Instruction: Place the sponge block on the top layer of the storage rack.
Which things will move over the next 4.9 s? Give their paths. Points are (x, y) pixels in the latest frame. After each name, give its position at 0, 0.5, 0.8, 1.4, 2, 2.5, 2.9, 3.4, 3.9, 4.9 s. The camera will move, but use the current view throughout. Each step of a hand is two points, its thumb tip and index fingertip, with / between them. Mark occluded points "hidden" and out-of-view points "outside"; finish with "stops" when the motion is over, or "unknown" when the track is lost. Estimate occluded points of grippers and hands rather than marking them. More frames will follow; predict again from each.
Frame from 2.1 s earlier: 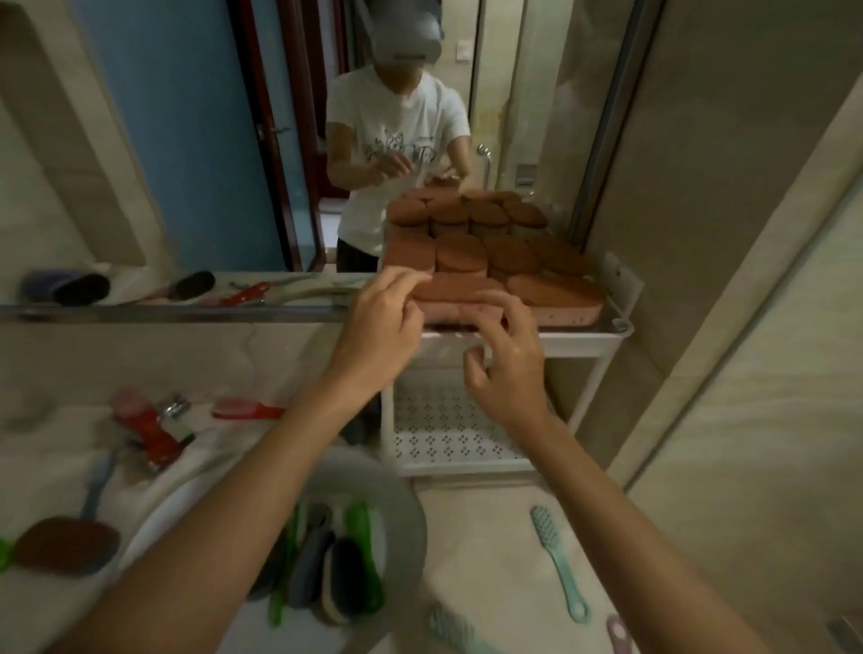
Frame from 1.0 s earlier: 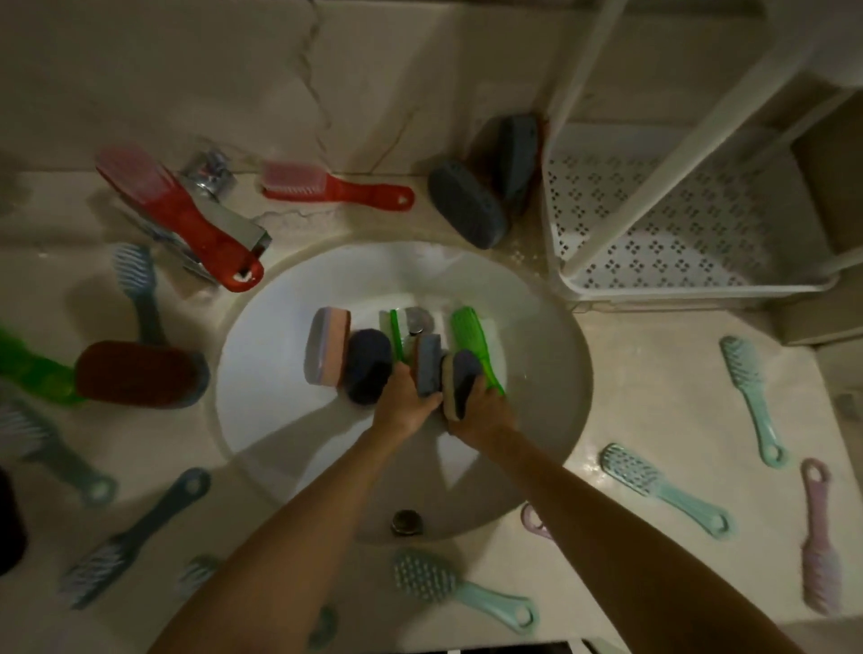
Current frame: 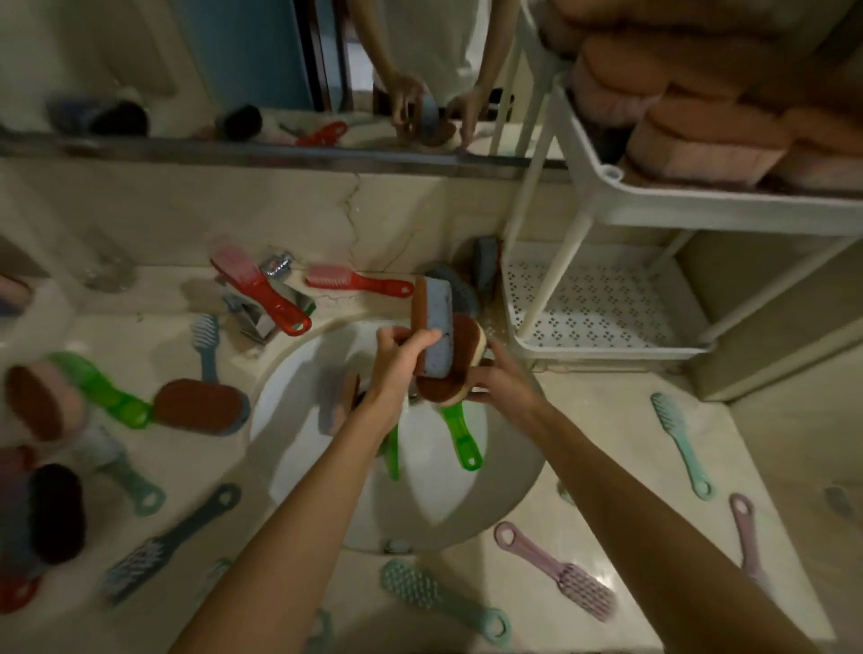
blue sponge with brown pad: (431, 325) (476, 112) outside (641, 10) (635, 47) (632, 48) (627, 53) (628, 50) hidden hidden
yellow sponge with brown pad: (456, 360) (523, 180) (660, 17) (735, 23) (720, 41) (716, 35) (702, 48) (693, 54) (744, 45) (744, 45)
left hand: (435, 331)/(416, 333) (490, 122)/(441, 121) outside outside (633, 3)/(569, 8) outside/(595, 27) (648, 6)/(594, 22) (645, 13)/(603, 24) outside (342, 399)/(318, 391)
right hand: (463, 380)/(465, 343) (511, 193)/(535, 152) (657, 16)/outside outside (750, 3)/(749, 21) (758, 6)/(724, 33) (743, 19)/(742, 9) (691, 21)/(706, 13) outside (363, 445)/(372, 428)

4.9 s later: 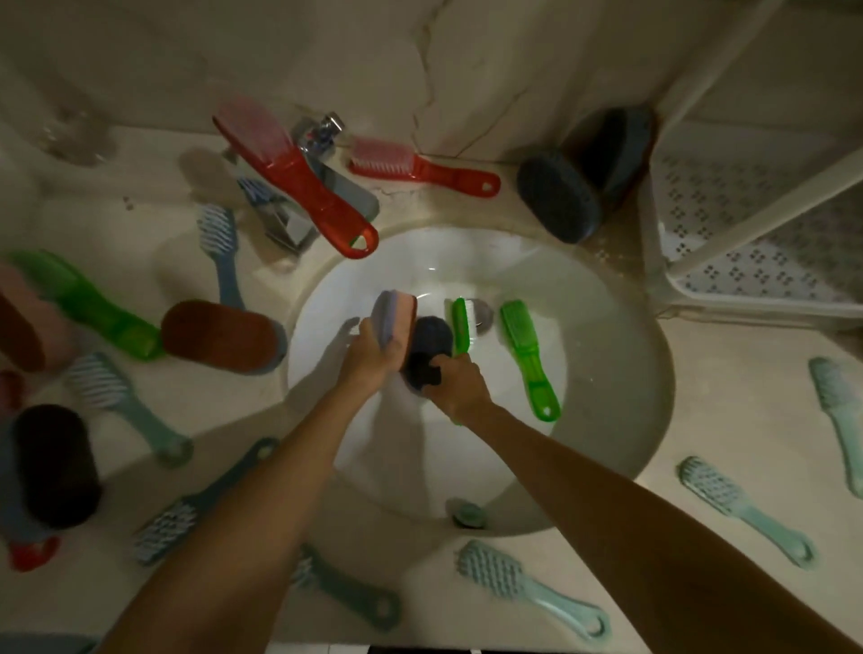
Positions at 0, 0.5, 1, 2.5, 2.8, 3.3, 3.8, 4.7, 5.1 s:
pink sponge with brown and purple pads: (394, 325) (387, 323) (460, 300) hidden hidden hidden hidden outside outside
blue sponge with brown and dark pads: (427, 352) (429, 342) (544, 379) hidden hidden outside outside stops
left hand: (398, 331)/(365, 316) (394, 338)/(369, 317) (460, 322)/(434, 306) unknown
right hand: (422, 386)/(430, 365) (416, 378)/(449, 341) (548, 352)/(537, 338) unknown

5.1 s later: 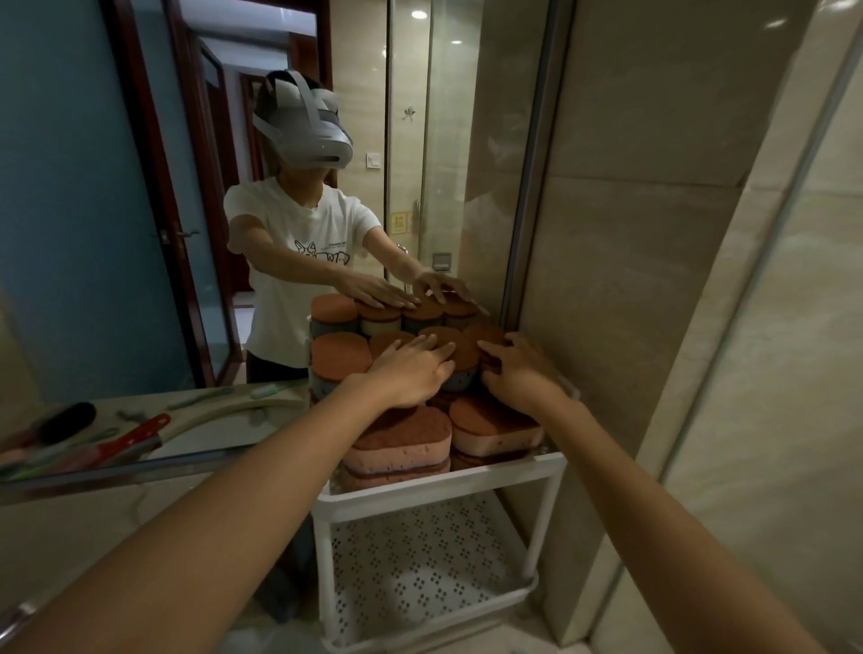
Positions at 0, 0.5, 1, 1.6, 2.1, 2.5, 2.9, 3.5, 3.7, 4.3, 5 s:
gray-blue sponge with brown pad: (261, 583) (261, 583) (261, 583) (246, 589) (222, 580) (164, 568) (83, 550) (108, 401) (258, 365) (377, 375) (408, 388)
gray-blue sponge with brown pad: hidden hidden (291, 540) (291, 540) (291, 527) (234, 561) (175, 548) (252, 404) (399, 373) (487, 387) (506, 384)
left hand: (451, 358)/(452, 338) (360, 333)/(372, 314) (162, 625)/(181, 617) (248, 565)/(237, 588) (230, 588)/(210, 591) (166, 565)/(189, 561) (75, 549)/(138, 536) (124, 405)/(149, 397) (262, 374)/(255, 369) (366, 360)/(361, 354) (389, 351)/(383, 356)
right hand: (480, 368)/(480, 334) (431, 359)/(422, 340) (229, 602)/(235, 572) (269, 601)/(285, 604) (265, 544)/(287, 508) (220, 580)/(258, 510) (183, 588)/(172, 502) (223, 454)/(234, 351) (384, 412)/(381, 333) (482, 411)/(468, 354) (432, 422)/(412, 341)

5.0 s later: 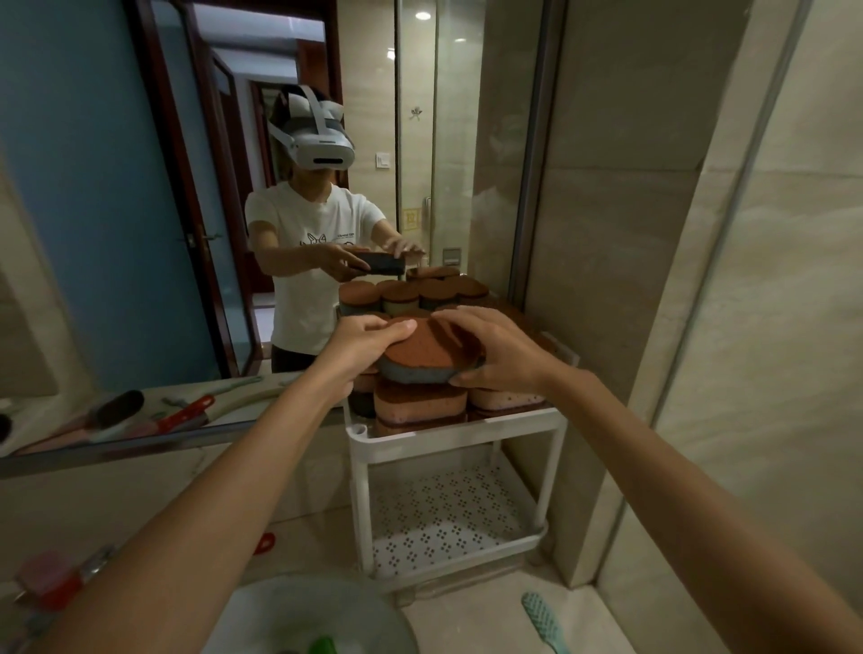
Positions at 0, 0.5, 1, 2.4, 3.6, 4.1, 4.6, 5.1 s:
gray-blue sponge with brown pad: (429, 349) (415, 364) (418, 368) stops
blue sponge with brown and black pads: outside outside outside outside outside outside (112, 410) (350, 287)
blue sponge with brown pad: outside outside outside outside outside outside (167, 372) (411, 269)
left hand: (413, 318)/(407, 325) (376, 335)/(364, 328) (403, 390)/(383, 344) (262, 455)/(277, 429) outside outside (70, 342)/(121, 376) (337, 262)/(324, 266)
right hand: (450, 376)/(432, 310) (443, 379)/(416, 326) (439, 384)/(419, 338) (318, 510)/(301, 487) outside outside (155, 410)/(211, 340) (398, 279)/(439, 255)

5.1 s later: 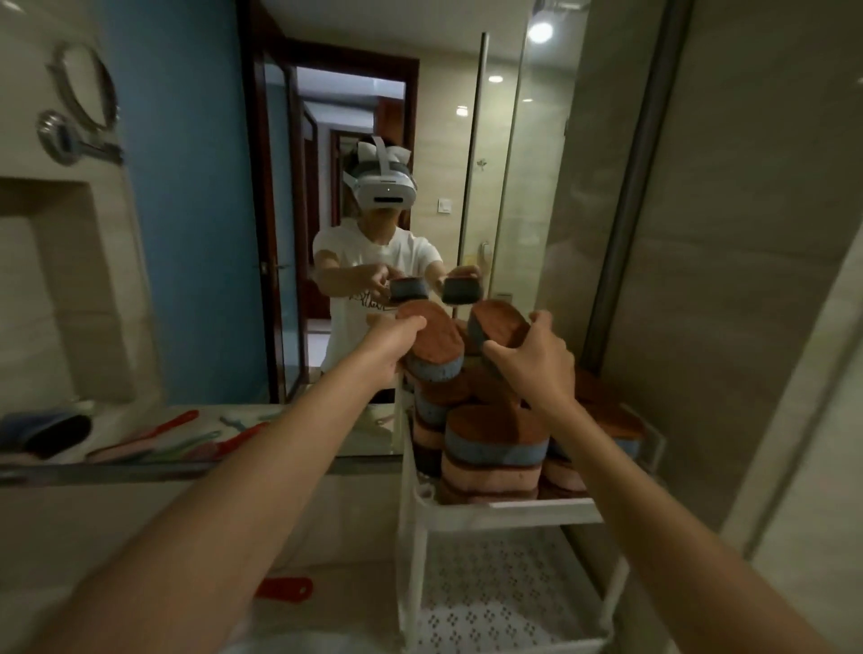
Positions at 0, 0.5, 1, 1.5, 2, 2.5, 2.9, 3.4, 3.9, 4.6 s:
blue sponge with brown and black pads: (430, 340) (451, 361) (452, 367) (448, 366) (450, 368) (453, 371) hidden hidden hidden hidden
blue sponge with brown pad: (498, 330) (502, 348) (500, 352) (488, 351) (488, 355) (489, 359) (495, 370) stops
left hand: (423, 315)/(406, 317) (439, 333)/(420, 340) (437, 341)/(421, 353) (440, 351)/(421, 346) (442, 356)/(424, 336) (446, 356)/(426, 338) (358, 348)/(368, 347) outside outside outside
right hand: (483, 339)/(525, 317) (485, 353)/(522, 331) (484, 357)/(519, 343) (471, 351)/(495, 341) (473, 350)/(490, 347) (489, 359)/(486, 358) (424, 370)/(416, 364) outside outside outside

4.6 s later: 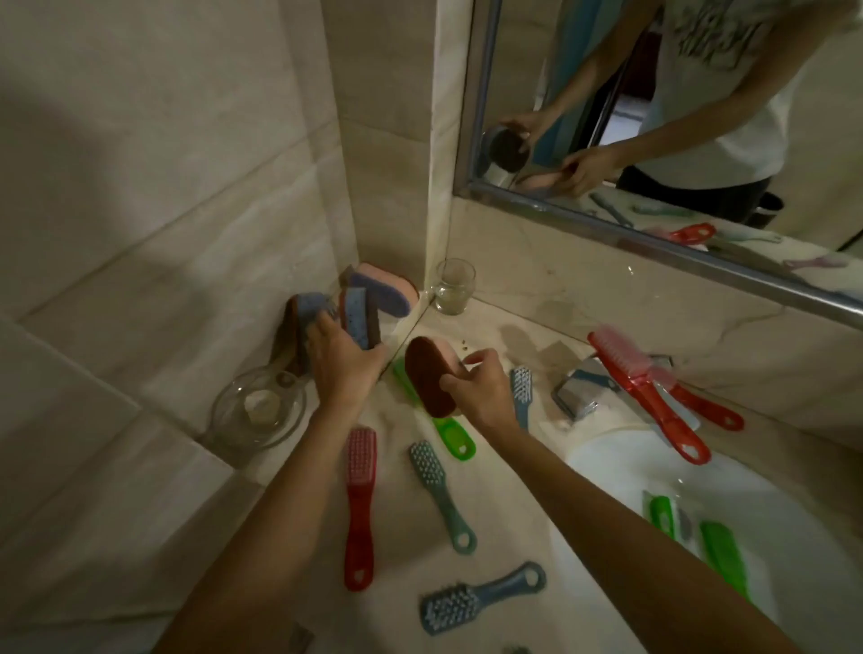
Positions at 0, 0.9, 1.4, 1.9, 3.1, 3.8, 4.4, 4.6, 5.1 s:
blue sponge with brown and black pads: (359, 318) outside hidden outside hidden outside hidden hidden hidden
pink sponge with brown and purple pads: (436, 375) outside hidden outside hidden hidden hidden hidden hidden
left hand: (379, 341)/(326, 310) outside unknown
right hand: (443, 375)/(464, 356) outside unknown

